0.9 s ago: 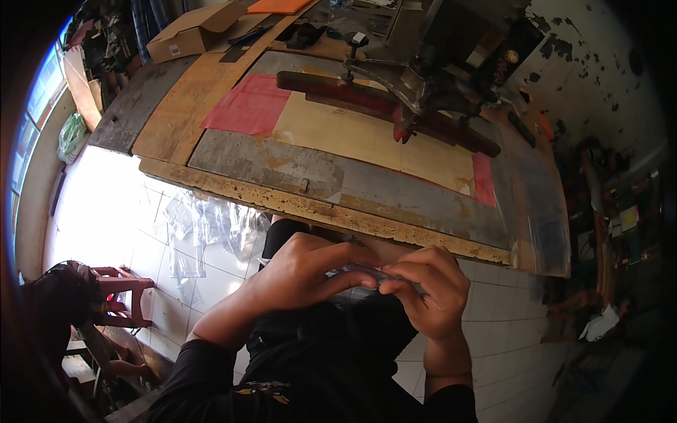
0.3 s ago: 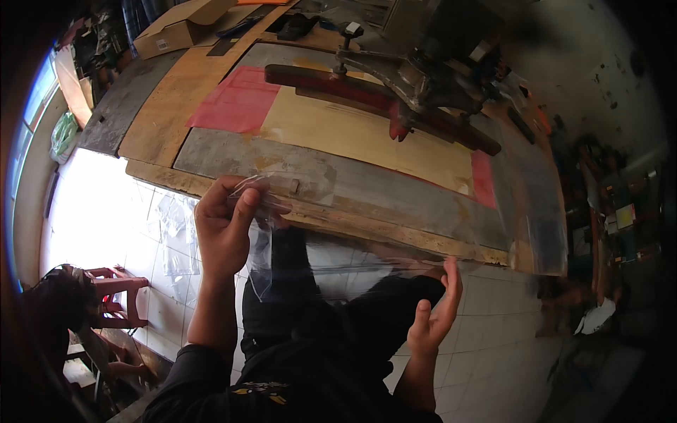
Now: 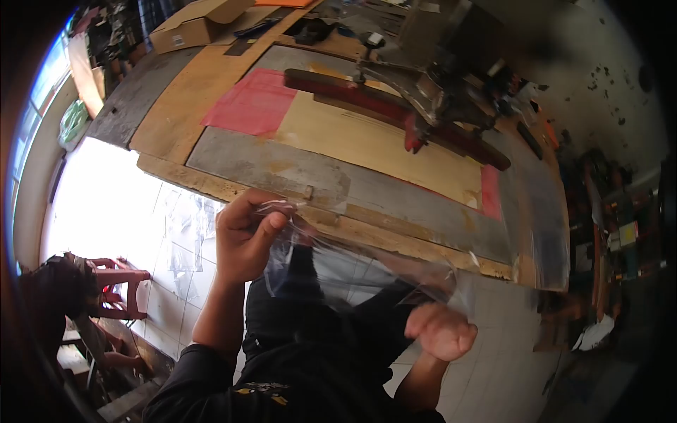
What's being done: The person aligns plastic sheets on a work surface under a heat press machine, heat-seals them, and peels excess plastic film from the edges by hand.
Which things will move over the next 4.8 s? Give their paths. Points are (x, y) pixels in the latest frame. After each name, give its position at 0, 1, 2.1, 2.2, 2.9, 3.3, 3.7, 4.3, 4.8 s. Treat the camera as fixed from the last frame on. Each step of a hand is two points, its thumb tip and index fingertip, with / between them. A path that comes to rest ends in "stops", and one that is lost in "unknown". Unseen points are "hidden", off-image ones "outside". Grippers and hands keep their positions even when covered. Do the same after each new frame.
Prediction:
clear plastic sleeve: (360, 270) (410, 327) (422, 314) (435, 317) (389, 267) (397, 280) (389, 279) (393, 279) (391, 299)
left hand: (283, 214)/(283, 205) (346, 308)/(341, 242) (378, 291)/(358, 278) (379, 291)/(367, 279) (321, 213)/(330, 211) (376, 259)/(389, 247) (378, 289)/(392, 275) (383, 286)/(392, 272) (384, 303)/(388, 286)
right hand: (464, 326)/(424, 315) (409, 364)/(402, 302) (437, 317)/(436, 307) (440, 321)/(430, 299) (466, 307)/(451, 288) (450, 342)/(455, 312) (392, 291)/(406, 264) (400, 276)/(409, 261) (401, 304)/(409, 287)

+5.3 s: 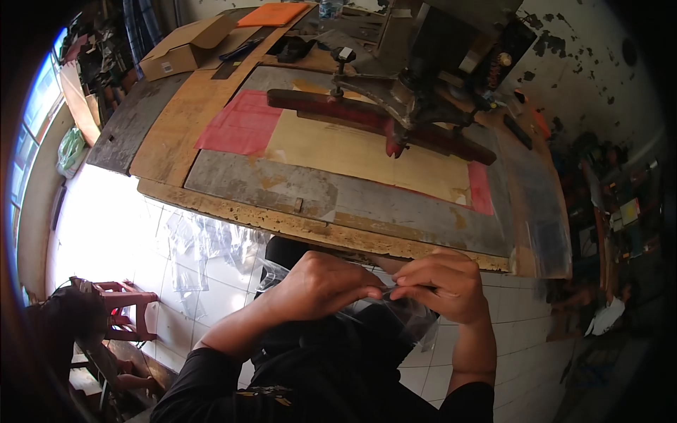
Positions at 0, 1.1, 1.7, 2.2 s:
clear plastic sleeve: (379, 302) (382, 288) (446, 285) (492, 304)
left hand: (376, 298)/(372, 289) (382, 270)/(381, 258) (367, 288)/(371, 269) (411, 381)/(447, 329)
right hand: (393, 299)/(401, 286) (407, 264)/(408, 253) (367, 363)/(407, 326) (528, 381)/(547, 354)

